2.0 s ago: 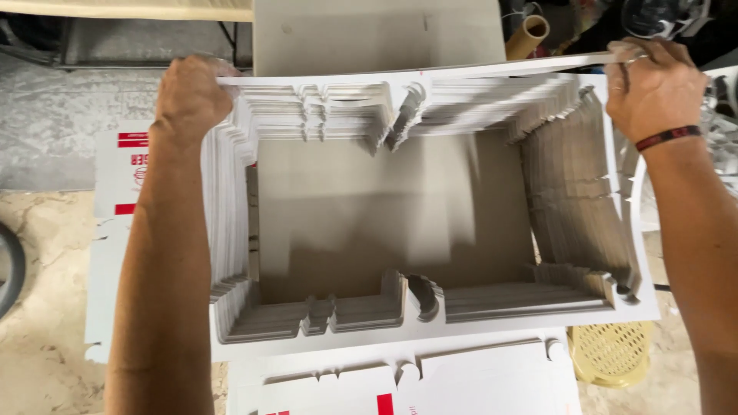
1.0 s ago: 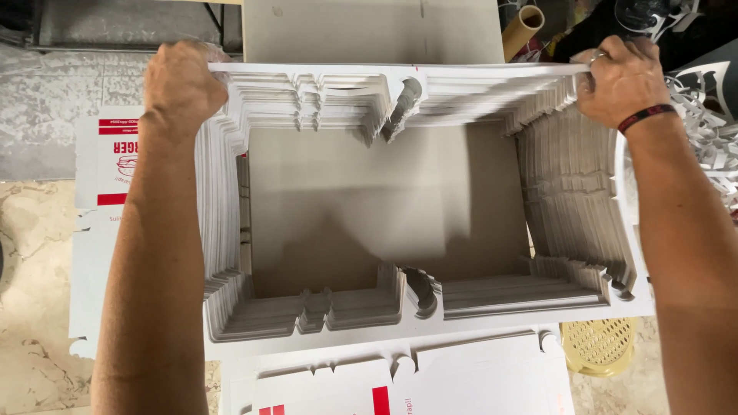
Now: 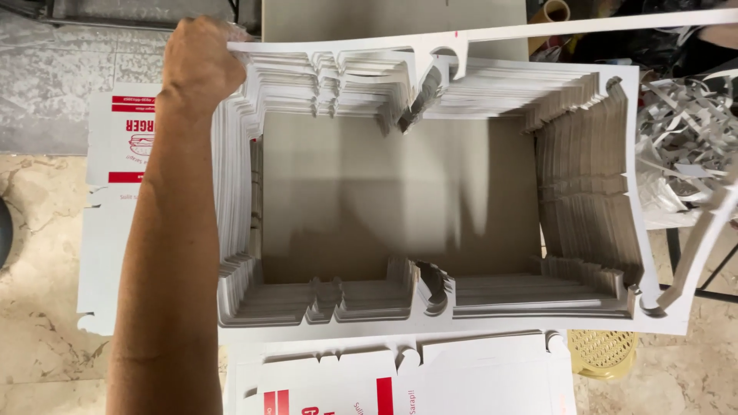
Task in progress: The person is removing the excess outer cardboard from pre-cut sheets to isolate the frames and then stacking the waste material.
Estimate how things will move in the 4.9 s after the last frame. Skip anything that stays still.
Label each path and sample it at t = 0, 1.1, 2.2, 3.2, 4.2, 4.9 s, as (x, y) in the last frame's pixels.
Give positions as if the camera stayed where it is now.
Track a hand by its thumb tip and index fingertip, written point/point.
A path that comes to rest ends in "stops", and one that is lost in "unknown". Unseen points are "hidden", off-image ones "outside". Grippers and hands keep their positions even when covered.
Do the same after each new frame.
white cardboard waste frame: (432, 320) (423, 316) (429, 301) stops
stack of cut-out burger box blanks: (421, 380) (421, 380) (421, 380) outside outside outside
left hand: (223, 66)/(252, 42) (230, 62)/(243, 43) (234, 205)/(220, 137) outside outside outside
right hand: (619, 60)/(622, 47) (564, 75)/(563, 57) unknown

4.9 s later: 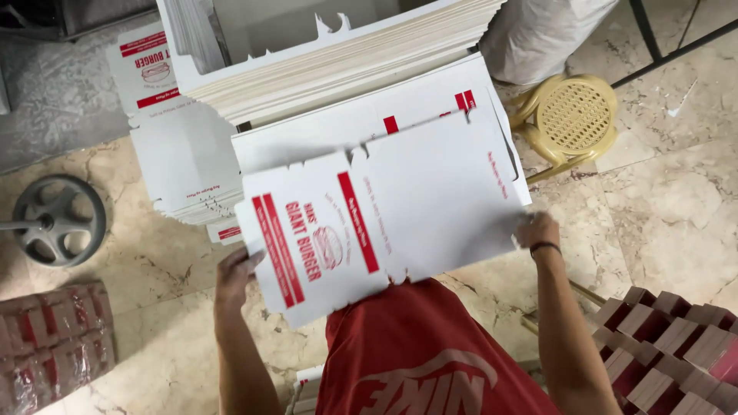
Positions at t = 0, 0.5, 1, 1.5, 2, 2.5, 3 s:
stack of cut-out burger box blanks: (386, 219) (317, 264) (241, 269) (26, 179) (7, 65) (123, 93) (114, 84)
left hand: (269, 250)/(258, 243) (231, 257)/(231, 256) (133, 257)/(142, 262) outside outside (150, 177)/(141, 178) (150, 171)/(141, 173)
right hand: (522, 225)/(522, 227) (457, 248)/(457, 244) (449, 259)/(446, 248) (254, 249)/(252, 237) (189, 240)/(194, 219) (266, 172)/(281, 180) (246, 167)/(267, 161)

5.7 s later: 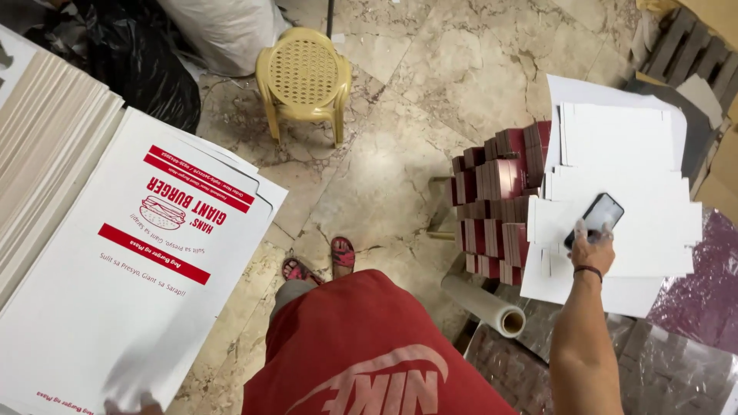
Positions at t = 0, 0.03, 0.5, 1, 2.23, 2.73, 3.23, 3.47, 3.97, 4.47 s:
printed pre-cut cardboard sheets with border: (127, 277) (127, 277) (127, 277) (127, 277) (127, 277) (127, 277) (127, 277) (127, 277) (112, 280) (132, 279)
black smartphone: (595, 220) (595, 221) (573, 227) (573, 227) hidden hidden (563, 176) (517, 132) (382, 65) (276, 68)
left hand: (146, 381)/(113, 383) (146, 381)/(113, 383) (279, 217)/(269, 186) (275, 206)/(275, 184) (193, 266)/(169, 253) (240, 303)/(197, 292) (258, 208)/(253, 191) (261, 220)/(257, 193) (171, 238)/(150, 221) (250, 255)/(244, 231)
right hand: (586, 223)/(612, 223) (584, 222)/(610, 222) (385, 313)/(386, 304) (345, 359)/(357, 355) (512, 161)/(514, 154) unknown

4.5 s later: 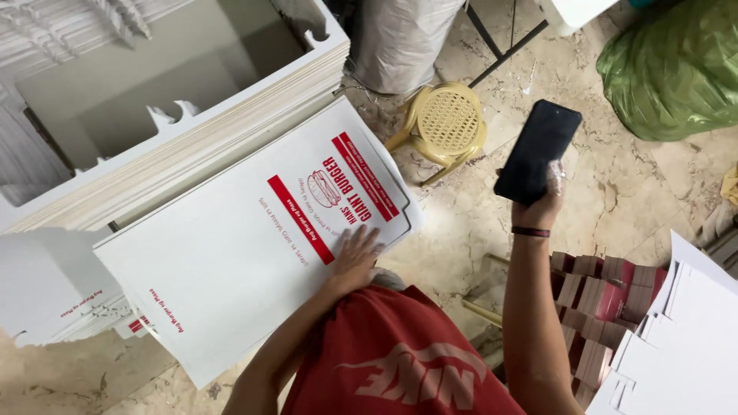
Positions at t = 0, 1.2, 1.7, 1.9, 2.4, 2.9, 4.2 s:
printed pre-cut cardboard sheets with border: (265, 242) (265, 242) (282, 231) (289, 233) (271, 237) (270, 235) (257, 235)
black smartphone: (537, 152) (603, 296) hidden hidden hidden hidden hidden
right hand: (549, 158)/(549, 149) (625, 301)/(612, 299) (644, 317)/(638, 309) unknown

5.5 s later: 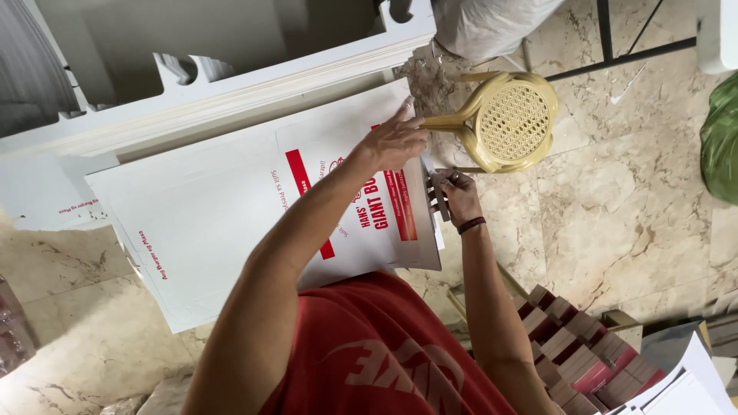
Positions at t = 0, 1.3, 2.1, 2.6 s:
printed pre-cut cardboard sheets with border: (265, 207) (303, 204) stops
left hand: (405, 151)/(414, 152) (136, 192)/(104, 180) (124, 180)/(112, 160) (134, 181)/(118, 162)

